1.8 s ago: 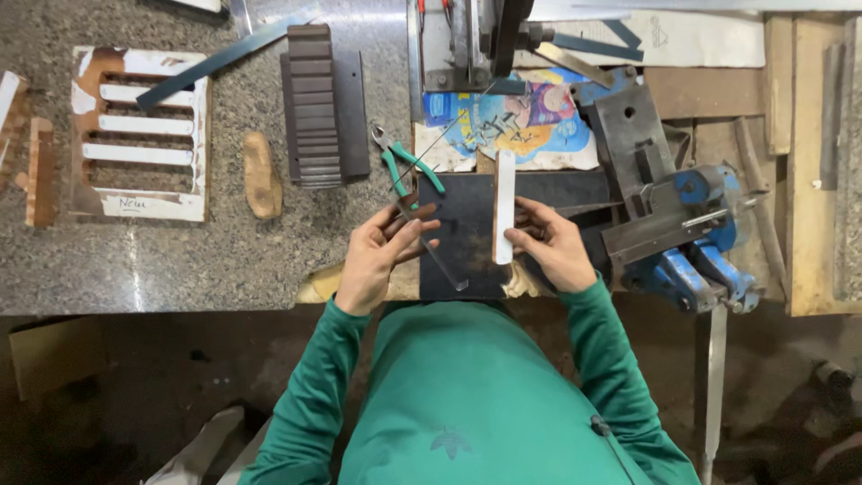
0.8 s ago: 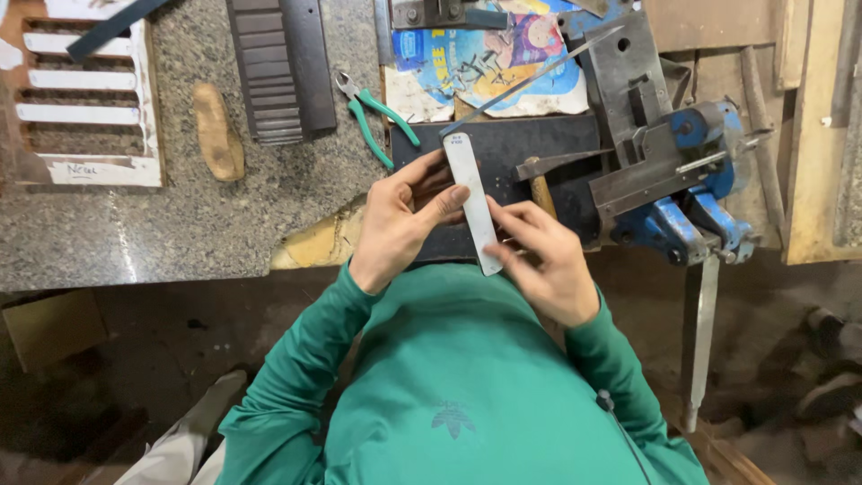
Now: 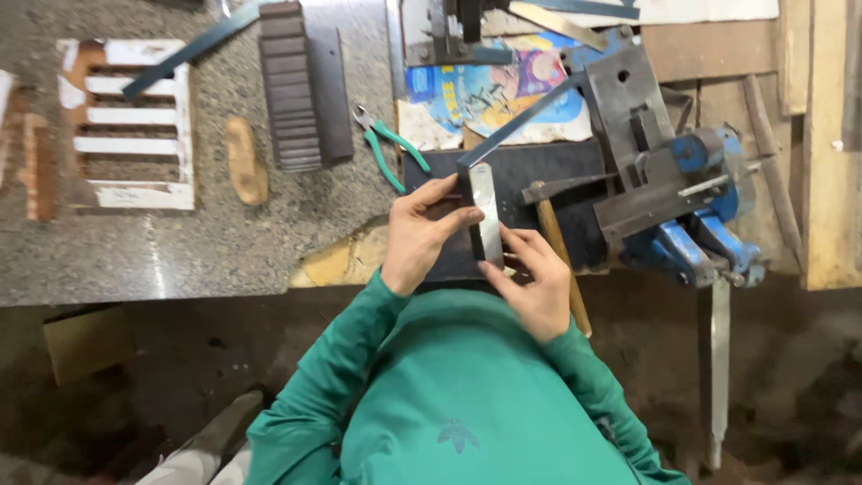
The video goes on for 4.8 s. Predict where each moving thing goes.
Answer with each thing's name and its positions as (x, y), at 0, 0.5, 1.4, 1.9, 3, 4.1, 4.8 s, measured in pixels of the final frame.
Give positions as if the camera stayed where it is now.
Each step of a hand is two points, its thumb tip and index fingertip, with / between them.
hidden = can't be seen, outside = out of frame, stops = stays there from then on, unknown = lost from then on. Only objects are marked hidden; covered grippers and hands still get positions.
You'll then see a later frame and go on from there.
white-faced wooden template block: (486, 216) (492, 221) (492, 221) (492, 221) (492, 221) (492, 221) (463, 204)
bent blue steel strip: (477, 152) (572, 145) (639, 92) (633, 91) (618, 83) (550, 137) (379, 156)
wooden-handled hammer: (551, 229) (559, 232) (539, 248) stops
long steel lever of the bending machine: (715, 366) (715, 366) (696, 377) (677, 360) (700, 358) (707, 366) (707, 366)
left hand: (475, 213)/(471, 182) (545, 193)/(556, 164) (612, 113)/(630, 104) (607, 112)/(625, 105) (581, 106)/(607, 94) (543, 193)/(536, 171) (389, 205)/(373, 162)
right hand: (486, 268)/(498, 226) (555, 253)/(572, 229) (724, 440)/(743, 449) (697, 423)/(714, 429) (722, 429)/(744, 428) (606, 280)/(651, 241) (463, 231)/(474, 204)

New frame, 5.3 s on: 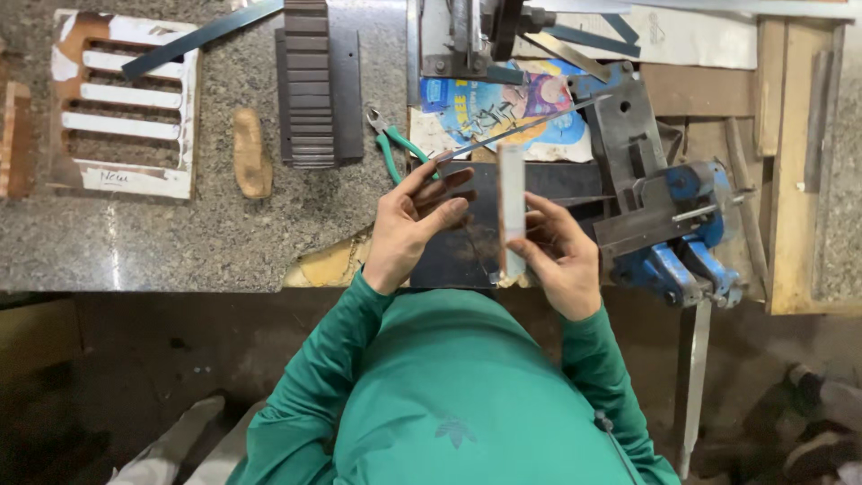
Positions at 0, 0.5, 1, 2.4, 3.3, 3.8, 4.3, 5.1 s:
white-faced wooden template block: (510, 209) (498, 252) (513, 267) (478, 224) stops
bent blue steel strip: (454, 152) (505, 188) (528, 210) (502, 171) outside outside outside (434, 119)
wooden-handled hammer: (566, 203) (566, 203) (566, 203) (558, 261) outside outside outside (538, 216)
left hand: (458, 207)/(449, 155) (496, 235)/(490, 182) (517, 257)/(514, 202) (463, 200)/(471, 181) outside outside outside (413, 149)/(417, 127)
right hand: (510, 245)/(525, 197) (501, 281)/(509, 237) (502, 320)/(534, 266) (544, 264)/(565, 244) (553, 59)/(581, 26) outside outside (534, 235)/(547, 209)

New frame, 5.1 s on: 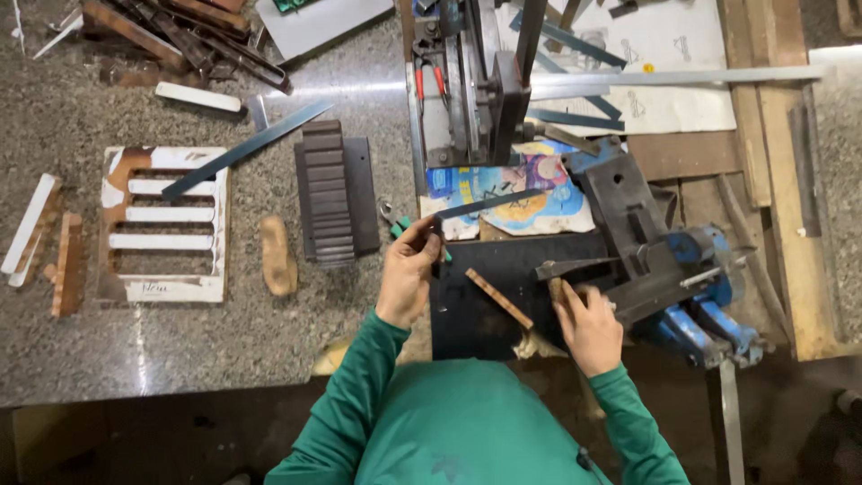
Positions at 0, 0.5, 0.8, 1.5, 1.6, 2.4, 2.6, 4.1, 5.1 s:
white-faced wooden template block: (500, 299) (514, 300) (506, 306) (490, 331) (493, 337) (509, 332) (512, 321) (539, 300) (539, 300)
bent blue steel strip: (455, 212) (439, 239) (435, 235) (499, 273) (501, 277) (517, 280) (518, 271) (649, 186) (643, 185)
wooden-handled hammer: (562, 299) (575, 321) stops
long steel lever of the bending machine: (727, 431) (727, 431) (727, 431) (727, 431) (727, 431) (727, 431) (727, 431) (708, 441) (701, 429)
left hand: (438, 239)/(440, 219) (428, 265)/(413, 241) (426, 270)/(411, 240) (479, 316)/(475, 269) (482, 320)/(477, 273) (505, 328)/(493, 274) (505, 318)/(502, 290) (630, 203)/(643, 195) (627, 202)/(634, 196)
right hand: (556, 306)/(565, 281) (512, 316)/(521, 299) (523, 316)/(507, 305) (498, 360)/(499, 324) (500, 365)/(503, 330) (508, 377)/(532, 341) (507, 374)/(533, 337) outside outside

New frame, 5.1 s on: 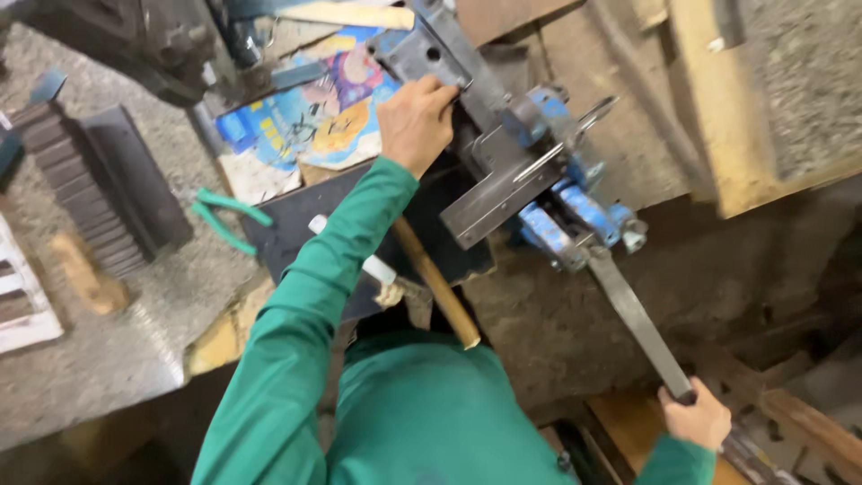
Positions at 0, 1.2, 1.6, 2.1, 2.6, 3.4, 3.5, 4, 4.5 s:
white-faced wooden template block: (369, 264) (346, 266) (281, 323) (227, 349) (233, 380) (229, 356) (233, 361) (240, 389) (254, 375)
bent blue steel strip: (461, 74) (146, 292) (152, 291) (174, 279) (194, 321) (159, 290) (159, 296) (161, 341) (184, 321)
long steel lever of the bending machine: (641, 326) (610, 381) stops
left hand: (449, 105)/(454, 94) (150, 345)/(151, 309) (159, 340)/(160, 300) (178, 335)/(185, 289) (189, 368)/(201, 326) (151, 349)/(162, 265) (154, 358)/(165, 272) (173, 406)/(153, 305) (191, 382)/(189, 290)
right hand: (661, 387)/(684, 386) (358, 287)/(357, 261) (278, 359)/(283, 304) (237, 385)/(231, 331) (258, 399)/(242, 357) (284, 404)/(267, 360) (288, 406)/(274, 362) (304, 403)/(285, 384) (309, 401)/(298, 375)

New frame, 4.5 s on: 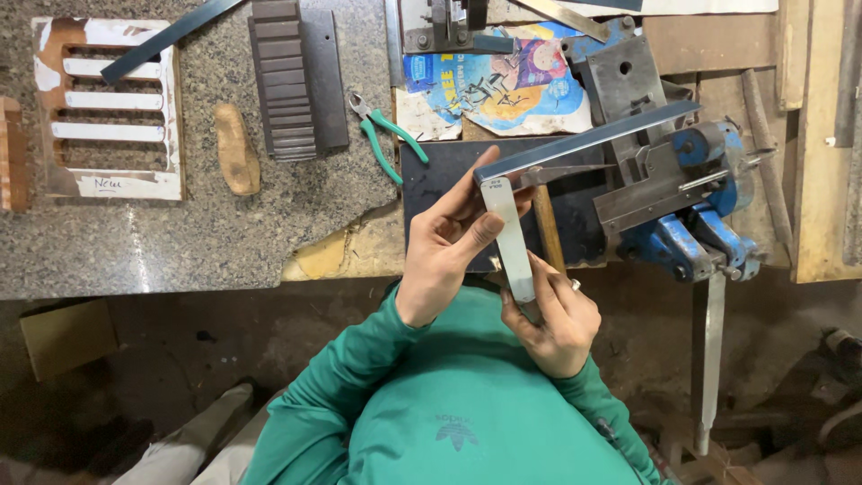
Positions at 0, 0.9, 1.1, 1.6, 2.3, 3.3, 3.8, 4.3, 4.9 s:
white-faced wooden template block: (509, 238) (509, 244) (509, 229) (515, 203) (522, 169) (522, 169) (522, 169) (522, 169) (447, 193)
bent blue steel strip: (498, 168) (500, 177) (499, 170) (505, 162) (651, 83) (640, 68) (638, 73) (678, 67) (362, 138)
long steel lever of the bending machine: (708, 357) (708, 357) (708, 357) (708, 357) (686, 335) (669, 345) (674, 352) (677, 345) (703, 364)
left hand: (499, 216)/(493, 150) (476, 206)/(490, 186) (490, 206)/(490, 188) (503, 207)/(497, 167) (619, 115)/(638, 96) (599, 92)/(630, 79) (590, 84)/(620, 81) (611, 84)/(662, 71) (363, 193)/(358, 153)
right hand: (507, 288)/(533, 253) (509, 288)/(533, 255) (495, 288)/(507, 255) (503, 228)/(524, 205) (683, 378)/(700, 386) (687, 401)/(712, 399) (680, 398)/(699, 397) (675, 386)/(696, 389) (459, 210)/(467, 187)

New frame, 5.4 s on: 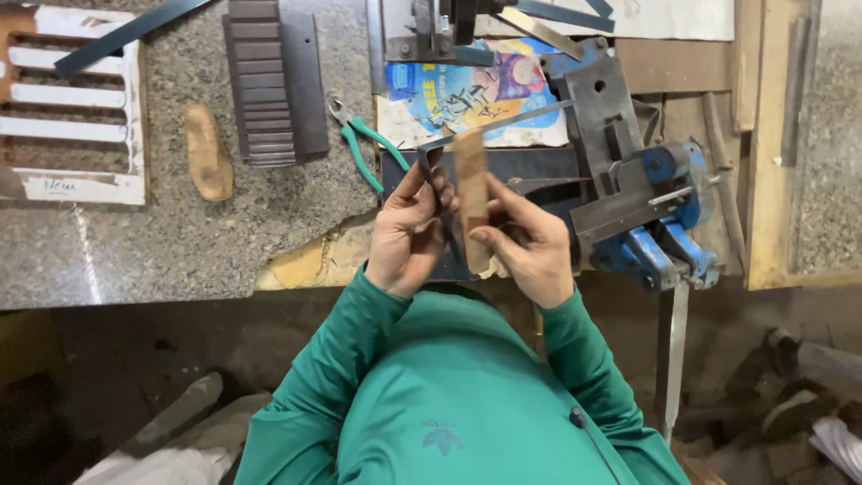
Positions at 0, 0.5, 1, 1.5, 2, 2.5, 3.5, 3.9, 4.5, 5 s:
white-faced wooden template block: (473, 202) (494, 209) (559, 215) (540, 239) (541, 248) (536, 226) (529, 236) (532, 254) (534, 255) (497, 232)
bent blue steel strip: (436, 143) (485, 152) (504, 146) (539, 167) (553, 185) (542, 166) (525, 165) (526, 186) (532, 186) (478, 178)
left hand: (428, 188)/(436, 153) (468, 200)/(476, 165) (488, 207)/(498, 160) (514, 208)/(531, 171) (543, 222)/(554, 185) (530, 196)/(541, 169) (510, 195)/(534, 172) (491, 195)/(537, 201) (492, 200)/(532, 191) (471, 205)/(470, 200)
right hand: (477, 234)/(488, 179) (478, 262)/(502, 210) (572, 241)/(562, 205) (541, 265)/(548, 229) (538, 271)/(546, 236) (521, 268)/(541, 231) (514, 283)/(546, 254) (523, 292)/(554, 270) (522, 294)/(552, 273) (493, 267)/(492, 241)

